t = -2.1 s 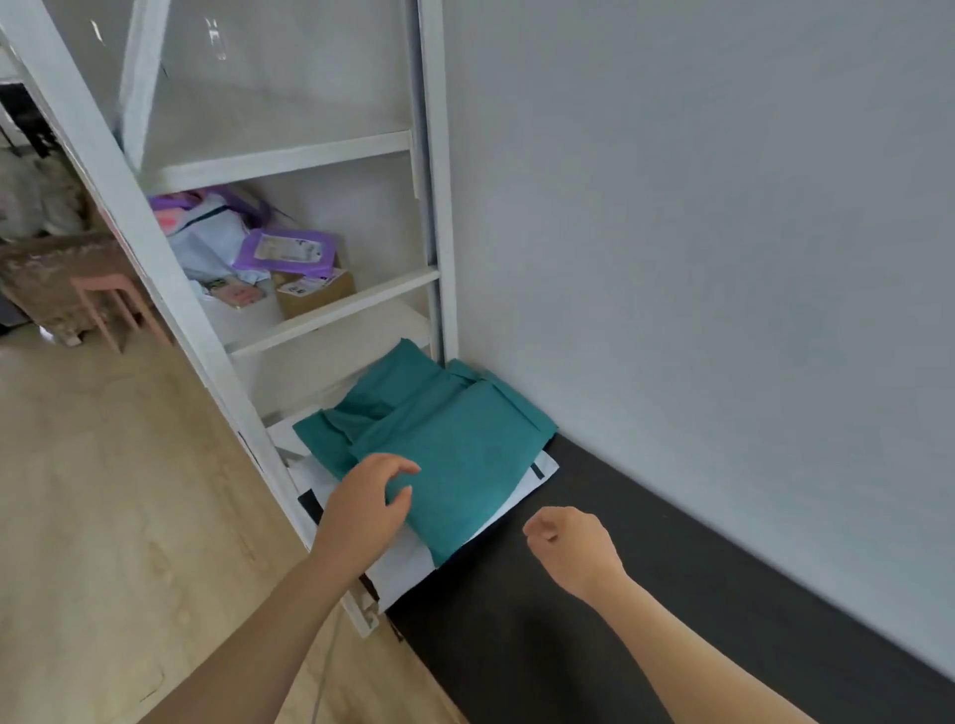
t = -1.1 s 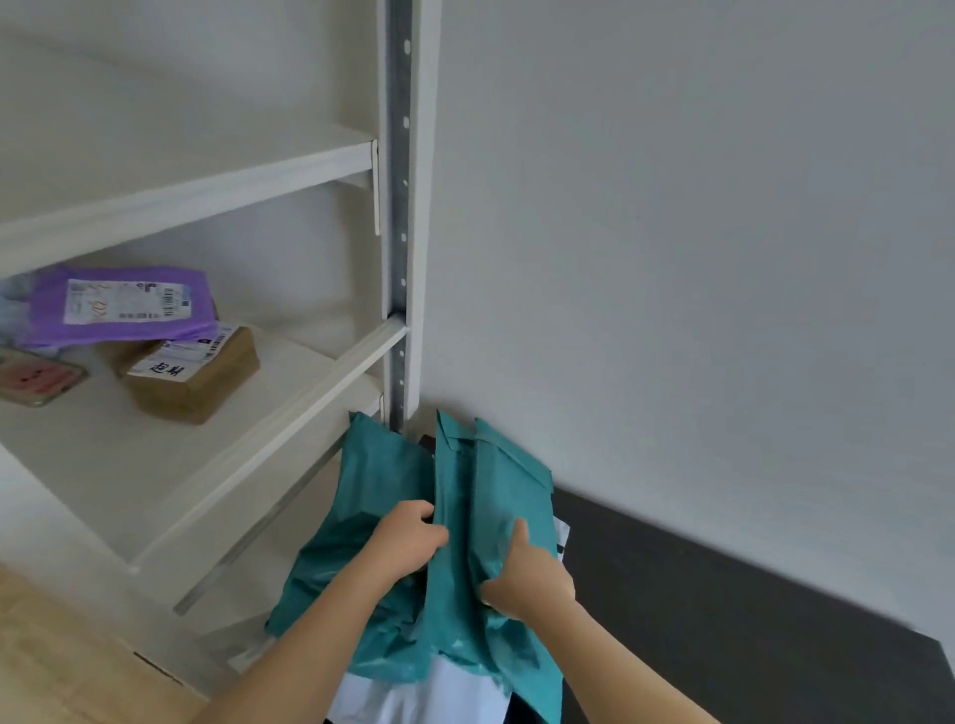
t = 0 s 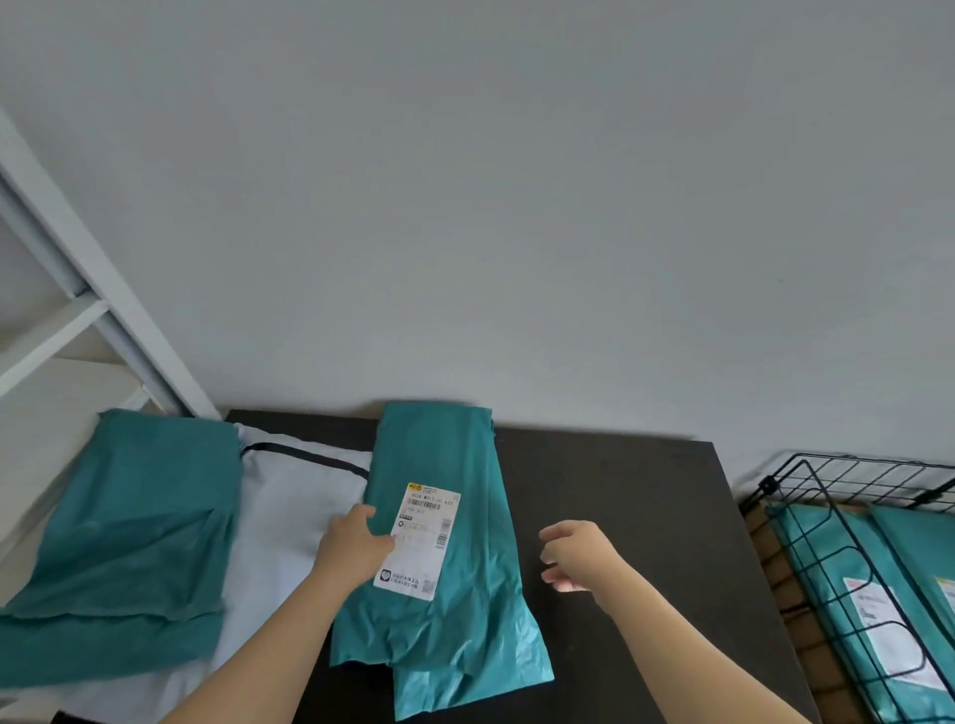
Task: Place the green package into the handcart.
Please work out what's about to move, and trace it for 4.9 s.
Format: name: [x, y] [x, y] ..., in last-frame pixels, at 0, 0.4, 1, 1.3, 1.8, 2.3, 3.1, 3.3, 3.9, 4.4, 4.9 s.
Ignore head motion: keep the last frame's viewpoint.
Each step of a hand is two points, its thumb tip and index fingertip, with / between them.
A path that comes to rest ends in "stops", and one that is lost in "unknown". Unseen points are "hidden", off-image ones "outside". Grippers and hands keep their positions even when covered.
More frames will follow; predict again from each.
green package with yellow-marked label: [425, 530] [448, 539] [520, 550] [530, 557] [552, 570] [462, 552] [644, 557] [730, 589] outside outside outside
long green package with white label: [485, 649] [472, 688] hidden hidden hidden [565, 598] [763, 663] [875, 719] outside outside outside
left hand: [389, 541]/[375, 514] [417, 540]/[396, 516] [452, 539]/[435, 545] [466, 548]/[460, 544] [479, 537]/[479, 545] [416, 519]/[410, 531] [589, 495]/[592, 513] [673, 517]/[671, 533] outside [922, 561]/[938, 564] [893, 560]/[897, 559]
right hand: [553, 554]/[539, 539] [493, 548]/[493, 547] [593, 534]/[580, 532] [610, 576]/[591, 551] [637, 566]/[609, 559] [575, 566]/[589, 555] [775, 614]/[780, 601] [909, 673]/[924, 660] outside outside outside

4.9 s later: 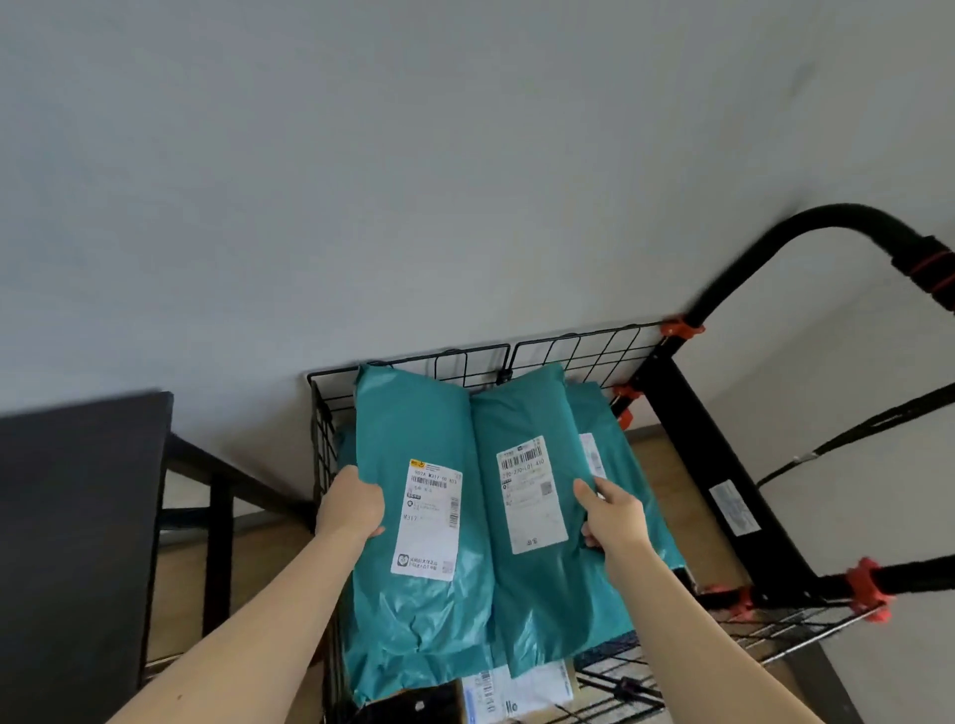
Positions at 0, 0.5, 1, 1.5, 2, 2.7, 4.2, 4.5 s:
green package with yellow-marked label: [422, 525] [417, 538] stops
left hand: [361, 487]/[372, 483] [409, 555]/[389, 474] [418, 556]/[394, 489] [379, 538]/[372, 505] outside unknown
right hand: [577, 484]/[577, 480] [528, 519]/[513, 459] [544, 515]/[509, 465] [479, 509]/[457, 487] outside outside unknown

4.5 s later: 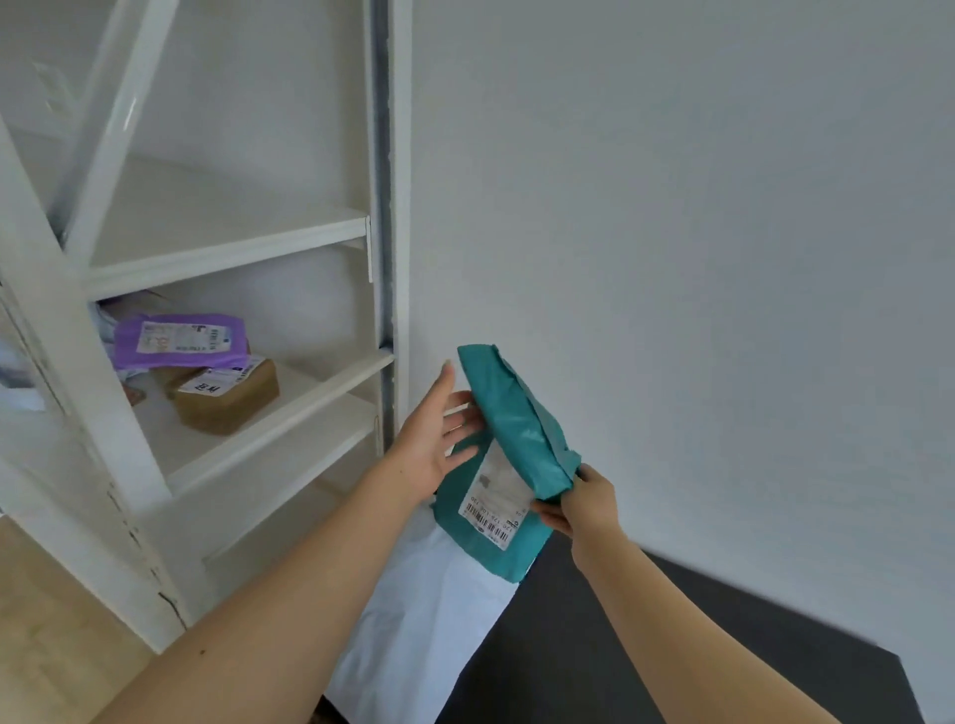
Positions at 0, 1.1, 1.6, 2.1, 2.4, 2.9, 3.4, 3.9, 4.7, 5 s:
smaller green package: [504, 463] [747, 590] outside outside outside outside outside outside outside outside
left hand: [456, 365]/[480, 394] [652, 539]/[634, 533] outside outside outside outside outside outside outside outside
right hand: [572, 480]/[550, 468] [844, 679]/[851, 693] outside outside outside outside outside outside outside outside

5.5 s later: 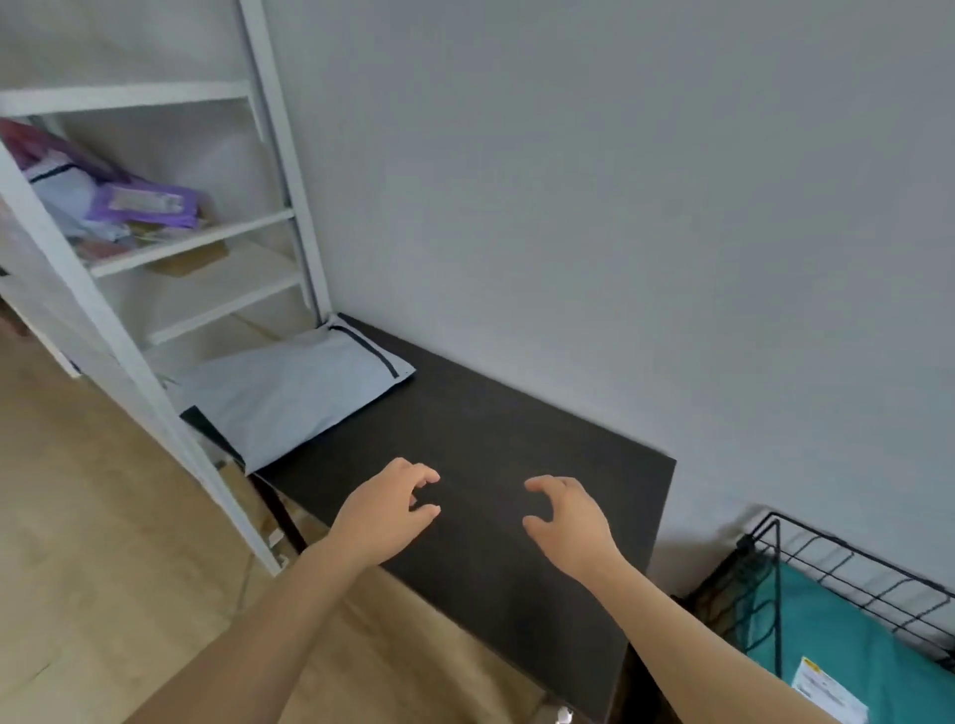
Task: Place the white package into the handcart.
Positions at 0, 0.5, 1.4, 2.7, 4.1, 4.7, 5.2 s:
white package: [291, 388] [291, 388] [285, 381] [412, 372] [586, 475] outside outside
left hand: [440, 499]/[443, 469] [311, 395]/[314, 378] [266, 343]/[265, 364] [389, 333]/[415, 330] [540, 443]/[545, 435] [850, 564]/[878, 557] outside
right hand: [527, 511]/[523, 474] [382, 405]/[382, 392] [310, 376]/[327, 367] [428, 364]/[457, 363] [694, 568]/[698, 550] outside outside

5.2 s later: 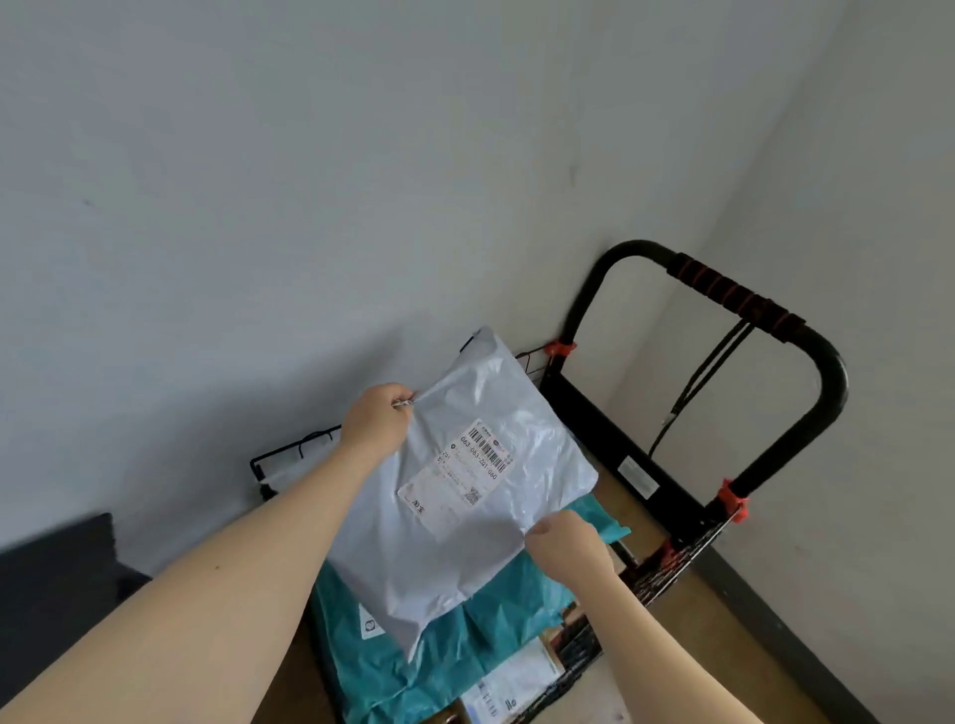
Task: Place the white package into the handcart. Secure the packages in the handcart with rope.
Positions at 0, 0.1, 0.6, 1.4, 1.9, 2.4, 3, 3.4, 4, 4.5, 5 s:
white package: [448, 493] [450, 491] [475, 486] [469, 497] [469, 498] [481, 483] stops
black and red elastic rope: [709, 370] [709, 370] [709, 370] [709, 370] [709, 370] [709, 370] [709, 370] [709, 370] [780, 270] [781, 147] [621, 75]
left hand: [401, 405]/[415, 400] [422, 404]/[430, 399] [465, 458]/[441, 420] [482, 520]/[418, 476] [474, 533]/[420, 487] [508, 489]/[487, 450] [672, 370]/[657, 341] [735, 356]/[713, 324] [748, 310]/[742, 320] [691, 283]/[676, 305] [540, 344]/[542, 350]
right hand: [543, 545]/[537, 558] [536, 533]/[522, 539] [538, 481]/[516, 480] [510, 524]/[481, 456] [523, 507]/[497, 454] [551, 473]/[530, 454] [720, 304]/[691, 292] [772, 286]/[751, 292] [825, 262]/[805, 260] [857, 129]/[843, 106] [728, 50]/[700, 24]

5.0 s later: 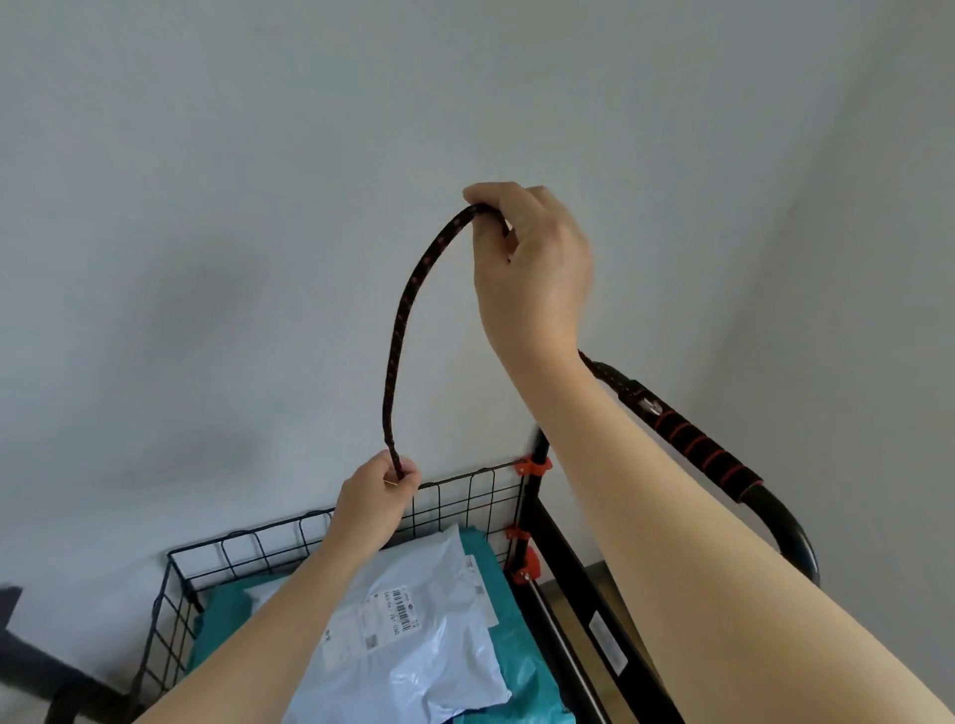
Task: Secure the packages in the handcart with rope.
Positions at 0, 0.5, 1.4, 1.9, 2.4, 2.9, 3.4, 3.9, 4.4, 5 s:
black and red elastic rope: [455, 224] [483, 404] [444, 593] [456, 592] [379, 538] [450, 542] [456, 547] [360, 560] [387, 563] [381, 546]
left hand: [413, 474]/[415, 480] [281, 528]/[285, 509] [320, 497]/[322, 514] [331, 492]/[331, 490] [341, 550]/[347, 544] [344, 549]/[343, 538] [345, 553]/[348, 542] [347, 547]/[353, 552] [344, 566]/[350, 547] [342, 562]/[347, 550]
right hand: [496, 210]/[469, 188] [512, 393]/[492, 366] [358, 495]/[348, 486] [364, 492]/[367, 494] [375, 518]/[374, 522] [367, 546]/[371, 544] [368, 552]/[356, 548] [371, 577]/[370, 560] [366, 543]/[363, 539] [364, 534]/[368, 543]

